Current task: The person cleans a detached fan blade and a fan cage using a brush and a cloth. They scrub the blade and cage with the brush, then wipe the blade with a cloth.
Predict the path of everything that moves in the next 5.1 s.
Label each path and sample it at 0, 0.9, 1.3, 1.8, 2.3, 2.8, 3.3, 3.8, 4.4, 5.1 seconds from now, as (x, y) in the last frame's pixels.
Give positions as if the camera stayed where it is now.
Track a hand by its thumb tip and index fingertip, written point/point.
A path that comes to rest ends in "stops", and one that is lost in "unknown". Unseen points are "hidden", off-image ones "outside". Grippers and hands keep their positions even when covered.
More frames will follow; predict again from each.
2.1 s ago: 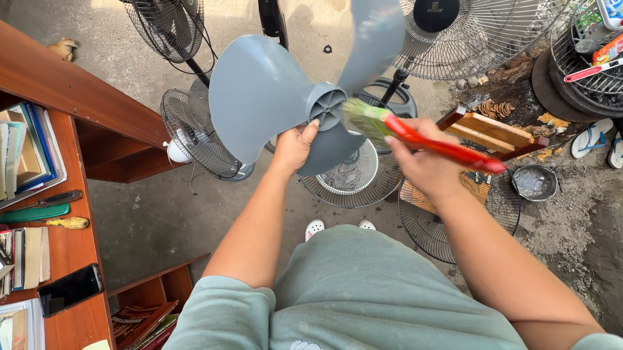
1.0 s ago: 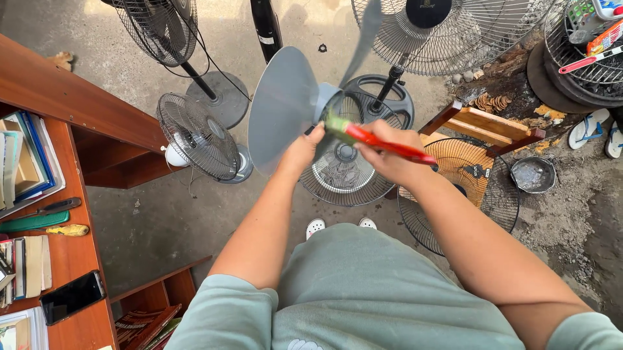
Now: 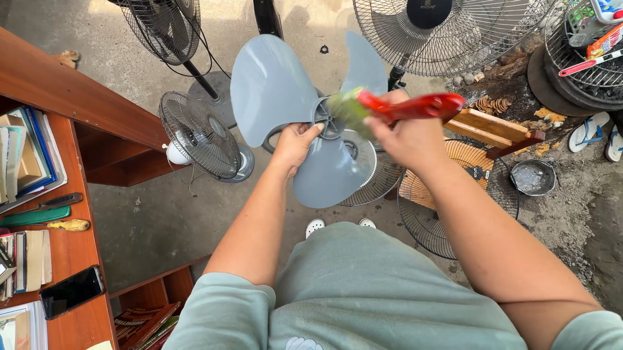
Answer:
gray three-blade fan propeller: (327, 118) (331, 124) (326, 125) (328, 137) (335, 147) (339, 141) (343, 143) (342, 136) (342, 140) (339, 129)
red-handled paintbrush: (385, 108) (370, 114) (408, 99) (361, 123) (352, 137) (377, 117) (358, 123) (373, 105) (365, 118) (393, 117)
left hand: (322, 128)/(323, 121) (330, 135)/(326, 125) (312, 129)/(315, 135) (318, 135)/(318, 139) (328, 144)/(326, 142) (328, 144)/(329, 141) (332, 144)/(333, 140) (332, 141)/(330, 138) (332, 143)/(331, 141) (332, 141)/(324, 126)
right hand: (367, 125)/(378, 109) (365, 129)/(376, 119) (389, 109)/(402, 98) (362, 134)/(364, 124) (364, 142)/(359, 131) (375, 122)/(369, 115) (369, 127)/(360, 118) (377, 112)/(367, 100) (371, 122)/(366, 114) (395, 126)/(395, 117)

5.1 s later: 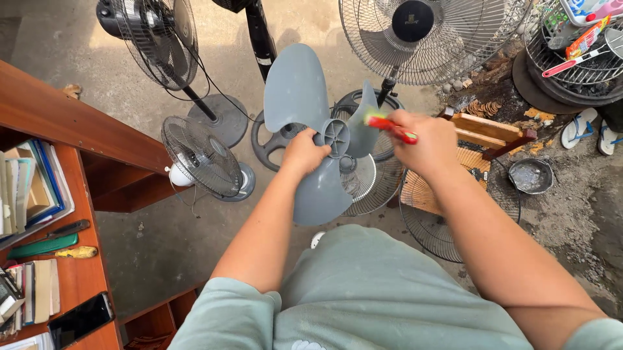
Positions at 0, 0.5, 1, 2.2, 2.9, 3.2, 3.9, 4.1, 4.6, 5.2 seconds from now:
gray three-blade fan propeller: (334, 138) (334, 134) (331, 133) (321, 118) (325, 117) (318, 110) (309, 114) (298, 114) (307, 116) (314, 115)
red-handled paintbrush: (385, 123) (372, 132) (400, 113) (383, 122) (394, 115) (372, 125) (378, 130) (436, 139) (437, 140) (370, 144)
left hand: (328, 151)/(319, 136) (332, 148)/(322, 133) (327, 146)/(317, 130) (320, 136)/(309, 123) (326, 140)/(317, 131) (320, 134)/(311, 124) (313, 137)/(300, 131) (293, 137)/(284, 118) (303, 139)/(293, 117) (311, 138)/(297, 153)
right hand: (387, 131)/(386, 123) (377, 141)/(378, 130) (392, 127)/(399, 117) (370, 139)/(378, 123) (374, 127)/(382, 109) (378, 138)/(381, 123) (381, 142)/(383, 130) (425, 148)/(432, 132) (406, 150)/(416, 128) (373, 150)/(374, 136)

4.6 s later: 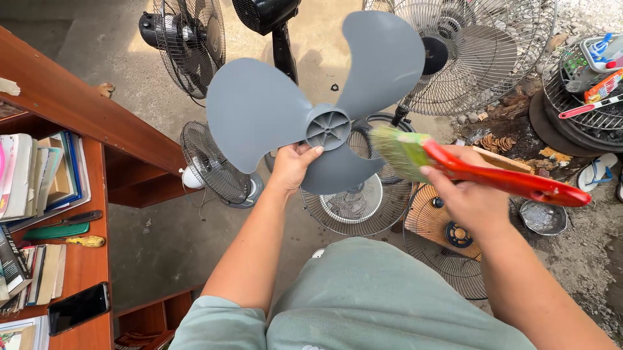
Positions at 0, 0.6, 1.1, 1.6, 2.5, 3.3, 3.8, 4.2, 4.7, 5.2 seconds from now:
gray three-blade fan propeller: (327, 129) (333, 129) (335, 130) (340, 136) (339, 127) (323, 150) (330, 156) (340, 156) (338, 155) (340, 161)
red-handled paintbrush: (453, 163) (386, 161) (382, 159) (365, 152) (371, 155) (375, 141) (383, 135) (390, 143) (424, 145) (391, 161)
left hand: (321, 151)/(314, 130) (328, 151)/(313, 164) (329, 156)/(316, 162) (332, 162)/(329, 150) (321, 136)/(319, 136) (316, 148)/(317, 153) (324, 151)/(322, 157) (329, 154)/(327, 162) (339, 160)/(328, 162) (331, 157)/(332, 172)
right hand: (422, 170)/(433, 150) (388, 168)/(391, 154) (374, 172)/(378, 150) (359, 169)/(365, 150) (361, 165)/(367, 146) (368, 153)/(374, 137) (373, 145)/(381, 131) (386, 157)/(394, 145) (404, 151)/(414, 145) (385, 174)/(396, 167)

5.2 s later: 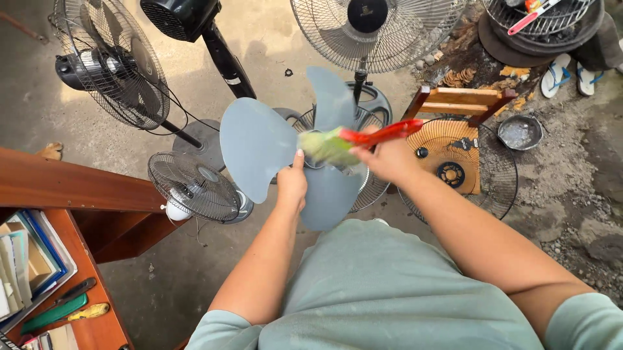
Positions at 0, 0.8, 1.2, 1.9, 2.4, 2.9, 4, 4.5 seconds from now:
gray three-blade fan propeller: (310, 154) (314, 158) (365, 156) (426, 179) (449, 167) stops
red-handled paintbrush: (356, 139) (382, 144) (461, 155) (447, 173) (409, 185) (391, 196) (386, 183) (386, 184)
wire fan cage with gray center cap: (355, 173) (355, 173) (355, 173) (355, 173) (355, 173) (349, 157) (344, 161) (343, 158)
left hand: (300, 153)/(306, 166) (302, 156)/(302, 168) (356, 154)/(354, 168) (417, 176)/(422, 186) (373, 201)/(380, 203) (360, 214)/(356, 208) (360, 214)/(354, 211) (376, 205)/(359, 211)
right hand: (355, 154)/(363, 142) (373, 157)/(383, 142) (459, 157)/(470, 146) (451, 170)/(456, 162) (413, 184)/(413, 170) (392, 195)/(391, 186) (382, 180)/(383, 177) (405, 191)/(401, 195)

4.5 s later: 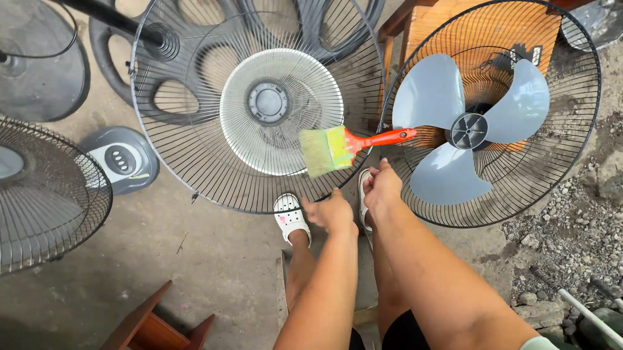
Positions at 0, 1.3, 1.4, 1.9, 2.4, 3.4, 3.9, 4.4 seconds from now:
red-handled paintbrush: (352, 144) (340, 171) (340, 169) (339, 164) (342, 164) (309, 182) (270, 194) (270, 194)
wire fan cage with gray center cap: (268, 102) (273, 101) (270, 102) (260, 105) (262, 104) (266, 109) (285, 100) (281, 99)
black wire fan cage with open center: (484, 117) (484, 117) (484, 117) (489, 114) (483, 119) (492, 99) (484, 87) (484, 87)
left hand: (336, 193)/(306, 201) (357, 169)/(363, 161) (357, 169)/(361, 164) (359, 157)/(362, 156) (357, 157)/(361, 155) (339, 185)/(347, 174) (316, 209)/(306, 210) (313, 197)/(301, 184)
right hand: (386, 159)/(378, 164) (393, 177)/(390, 174) (391, 174)/(390, 170) (379, 179)/(387, 174) (377, 184)/(385, 178) (382, 144)/(388, 137) (371, 176)/(388, 166) (345, 201)/(345, 199)

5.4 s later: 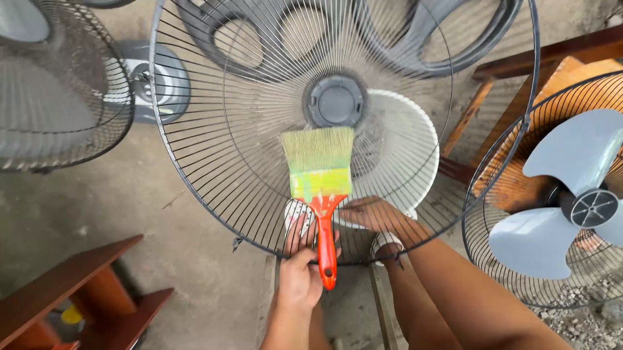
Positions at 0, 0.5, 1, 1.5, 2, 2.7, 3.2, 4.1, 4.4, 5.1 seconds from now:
red-handled paintbrush: (322, 199) (296, 175) (288, 319) outside outside outside outside outside outside outside
wire fan cage with gray center cap: (335, 103) (337, 87) (345, 100) (301, 134) (296, 103) (320, 100) (341, 91) (339, 86) (342, 79) (379, 100)
gray cloth rag: (365, 151) (366, 159) (368, 165) (453, 145) (378, 172) (367, 175) (385, 184) (393, 182) (389, 183) (386, 151)
left hand: (316, 255)/(303, 215) (289, 245)/(285, 214) (289, 257)/(289, 213) (247, 299)/(250, 244) (240, 296)/(239, 236) (253, 291)/(252, 228) (263, 294)/(264, 226) (263, 286)/(265, 224) (265, 286)/(266, 224) (279, 293)/(282, 228)
right hand: (357, 221)/(345, 206) (357, 146)/(356, 136) (376, 142)/(372, 135) (469, 121)/(460, 122) (391, 149)/(399, 138) (374, 161)/(371, 144) (391, 141)/(389, 122) (407, 122)/(388, 114) (394, 134)/(384, 112) (384, 123)/(386, 115)

